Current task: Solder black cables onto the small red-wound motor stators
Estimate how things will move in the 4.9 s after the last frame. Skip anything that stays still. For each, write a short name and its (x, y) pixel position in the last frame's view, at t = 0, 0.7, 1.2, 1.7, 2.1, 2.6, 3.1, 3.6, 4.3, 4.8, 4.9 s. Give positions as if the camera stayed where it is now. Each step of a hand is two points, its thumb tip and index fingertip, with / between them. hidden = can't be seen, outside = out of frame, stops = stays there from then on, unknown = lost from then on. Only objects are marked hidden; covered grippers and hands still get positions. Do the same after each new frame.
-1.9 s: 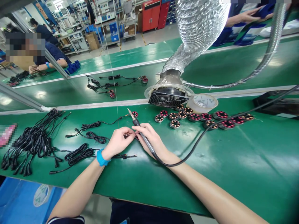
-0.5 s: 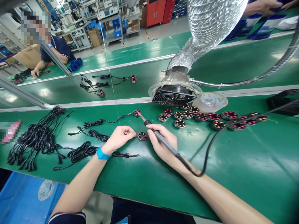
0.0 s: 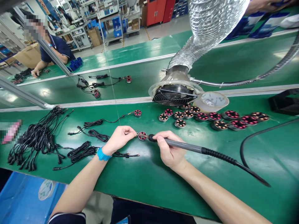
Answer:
gray soldering iron: (180, 145) (182, 144) (173, 143) (150, 138) (147, 140) (157, 139) (184, 137) (188, 138) (147, 140) (148, 143) (147, 143)
left hand: (138, 134)/(137, 137) (138, 134)/(137, 137) (138, 133)/(137, 137) (139, 134)/(137, 138) (139, 137)/(140, 136) (136, 138)/(136, 138) (135, 138)/(136, 139) (136, 139)/(136, 139) (138, 140)/(139, 138) stops
right hand: (158, 136)/(153, 140) (160, 135)/(155, 138) (154, 133)/(150, 133) (143, 134)/(138, 127) (143, 136)/(135, 129) (149, 132)/(145, 127) (164, 131)/(158, 136) (164, 130)/(158, 133) (142, 139)/(135, 132) (144, 141)/(135, 133) (145, 141)/(135, 134)

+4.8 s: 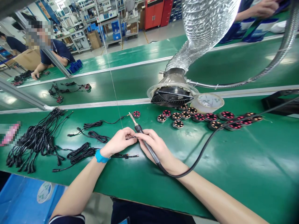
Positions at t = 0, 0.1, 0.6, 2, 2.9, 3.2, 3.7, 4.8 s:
gray soldering iron: (147, 144) (146, 144) (148, 143) (187, 157) (188, 150) (185, 148) (148, 138) (151, 139)
thin solder wire: (116, 100) (117, 100) (117, 100) (118, 102) (118, 102) (118, 102) (117, 99) (117, 92)
right hand: (143, 141)/(134, 133) (144, 142)/(134, 134) (145, 141)/(136, 133) (162, 143)/(155, 149) (165, 138)/(156, 144) (163, 136)/(155, 140) (142, 141)/(138, 126) (140, 138)/(138, 128)

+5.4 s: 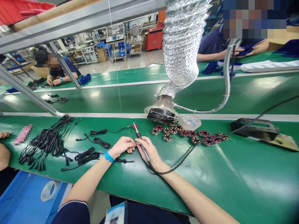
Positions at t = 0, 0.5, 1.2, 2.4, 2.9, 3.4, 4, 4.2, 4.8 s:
gray soldering iron: (143, 148) (146, 146) (202, 162) hidden hidden (206, 142) (168, 152) (158, 145) (149, 149)
red-wound motor stator: (138, 146) (139, 141) (150, 141) hidden (155, 87) (128, 102) stops
red-wound motor stator: (135, 126) (135, 126) (135, 126) hidden (156, 89) (130, 99) stops
red and copper motor stator: (155, 131) (155, 131) (155, 131) (155, 131) (155, 131) (155, 131) (155, 131) (154, 133) (149, 138)
bundled black cable: (102, 143) (103, 143) (103, 143) hidden hidden (126, 108) (108, 97) stops
bundled black cable: (98, 133) (98, 133) (98, 133) hidden hidden (139, 100) (111, 92) stops
thin solder wire: (121, 109) (117, 108) (132, 113) (129, 91) (124, 95) (119, 99) (122, 118) (115, 122) (121, 118)
left hand: (138, 145)/(136, 147) (131, 134)/(132, 138) (140, 143)/(141, 137) (139, 103)/(136, 100) (148, 99)/(143, 93) (122, 114)/(120, 110) (127, 142)/(125, 149) (122, 161)/(122, 159) (129, 156)/(128, 156)
right hand: (140, 146)/(135, 140) (143, 142)/(139, 137) (190, 148)/(185, 147) unknown

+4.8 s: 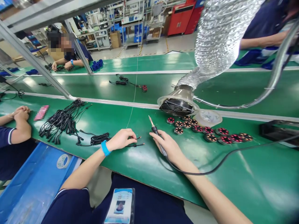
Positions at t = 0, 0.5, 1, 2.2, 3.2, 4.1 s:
gray soldering iron: (158, 138) (164, 137) (160, 135) (163, 134) stops
red and copper motor stator: (160, 129) (155, 132) stops
bundled black cable: (100, 138) (104, 138) (108, 137) stops
thin solder wire: (133, 105) (128, 109) (135, 103) (131, 98) (131, 98) (129, 104)
left hand: (138, 142)/(136, 143) (142, 154)/(139, 156) (155, 134)/(147, 139) (155, 133)/(149, 136) (153, 134)/(150, 137) (141, 135)/(141, 138)
right hand: (157, 141)/(149, 134) (157, 137)/(156, 127) (153, 138)/(153, 127) (154, 136)/(155, 126) stops

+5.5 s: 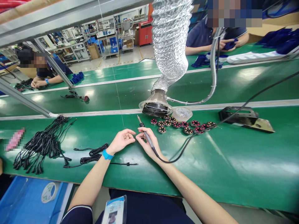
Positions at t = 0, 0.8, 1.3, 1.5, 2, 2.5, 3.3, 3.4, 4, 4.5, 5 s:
gray soldering iron: (147, 136) (150, 137) (151, 137) (150, 138) (150, 137) (149, 138) (164, 139) (164, 139) (164, 139) (166, 139) (160, 139)
left hand: (136, 140)/(136, 135) (138, 137)/(138, 139) (138, 136)/(138, 138) (138, 137)/(138, 138) (140, 140)/(139, 143) (139, 137)/(138, 139) stops
right hand: (137, 136)/(138, 131) (140, 136)/(141, 130) (140, 136)/(143, 130) (140, 136)/(142, 130) (142, 137)/(141, 131) (143, 136)/(140, 130) (155, 131)/(148, 138) (155, 131)/(147, 138) (154, 131)/(147, 137) (157, 131)/(149, 137) (152, 132)/(146, 135)

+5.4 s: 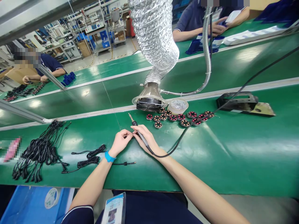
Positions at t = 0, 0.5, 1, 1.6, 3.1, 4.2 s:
gray soldering iron: (141, 136) (140, 136) (161, 133) (155, 138) (150, 137) (139, 138)
right hand: (136, 133)/(131, 128) (136, 134)/(131, 129) (148, 128)/(145, 129) (144, 134)/(141, 137) (141, 132)/(137, 128) (136, 137)/(130, 131)

